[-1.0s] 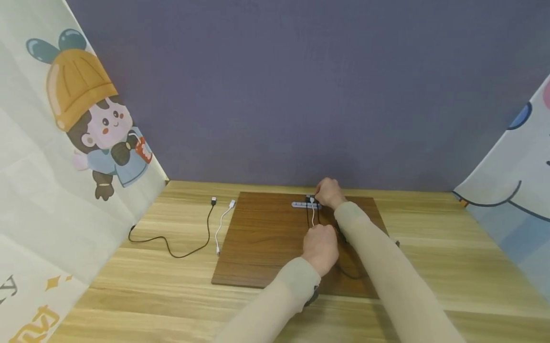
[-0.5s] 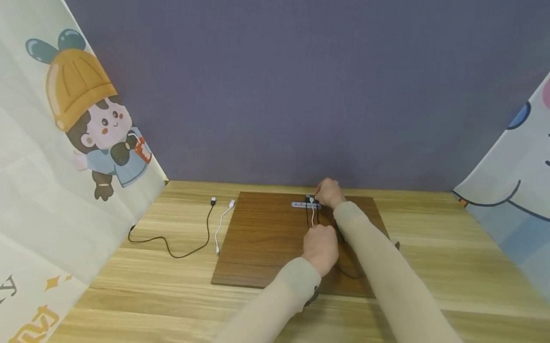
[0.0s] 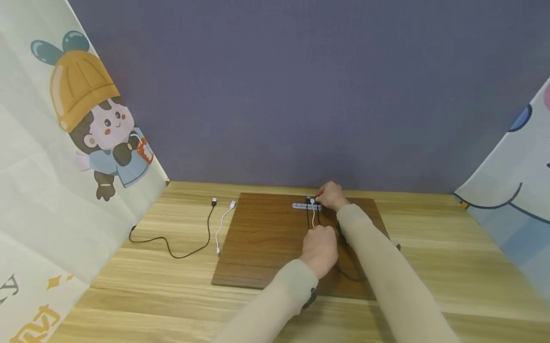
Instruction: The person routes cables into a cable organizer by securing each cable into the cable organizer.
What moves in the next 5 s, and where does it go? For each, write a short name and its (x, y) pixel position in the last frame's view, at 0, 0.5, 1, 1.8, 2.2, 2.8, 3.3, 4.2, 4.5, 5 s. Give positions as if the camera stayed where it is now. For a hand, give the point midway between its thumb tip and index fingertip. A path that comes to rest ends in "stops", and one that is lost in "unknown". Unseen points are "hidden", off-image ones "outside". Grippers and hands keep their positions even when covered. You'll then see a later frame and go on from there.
thick black USB cable: (340, 270) (340, 270) (341, 271) (340, 270) (340, 270) (342, 268) (342, 268) (325, 234) stops
short white USB cable: (220, 226) (220, 226) (220, 226) (220, 226) (220, 226) (220, 226) hidden hidden hidden (221, 244)
left hand: (333, 245) (332, 247) (331, 250) (298, 221) (277, 217) (256, 214) (245, 205) (239, 205) (237, 208) (232, 213)
right hand: (319, 198) (319, 198) (320, 199) (320, 199) (320, 197) (319, 201) (318, 213) (313, 225) (310, 227) (306, 230)

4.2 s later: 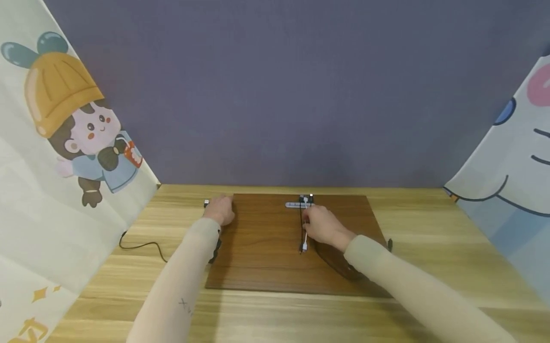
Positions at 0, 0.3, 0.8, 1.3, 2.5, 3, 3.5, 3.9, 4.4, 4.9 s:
short white USB cable: hidden hidden (210, 248) (214, 240) (237, 227) (255, 227) (268, 227) (272, 222) (282, 224) (290, 222)
left hand: (231, 207) (228, 209) (224, 215) (228, 212) (257, 200) (273, 195) (271, 187) (270, 182) (278, 185) (291, 189)
right hand: (305, 225) (302, 226) (298, 230) (288, 231) (263, 234) (254, 233) (262, 236) (275, 245) (284, 252) (289, 257)

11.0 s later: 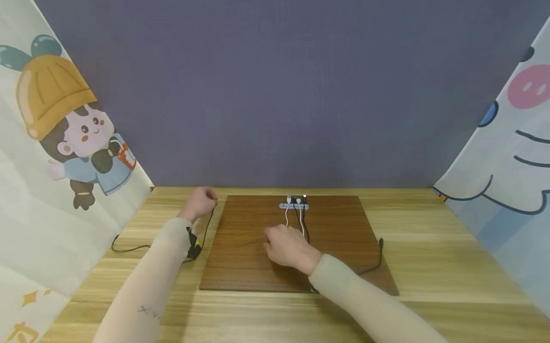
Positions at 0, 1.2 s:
thin black USB cable: (184, 262) (186, 224)
left hand: (218, 201) (265, 182)
right hand: (268, 247) (251, 222)

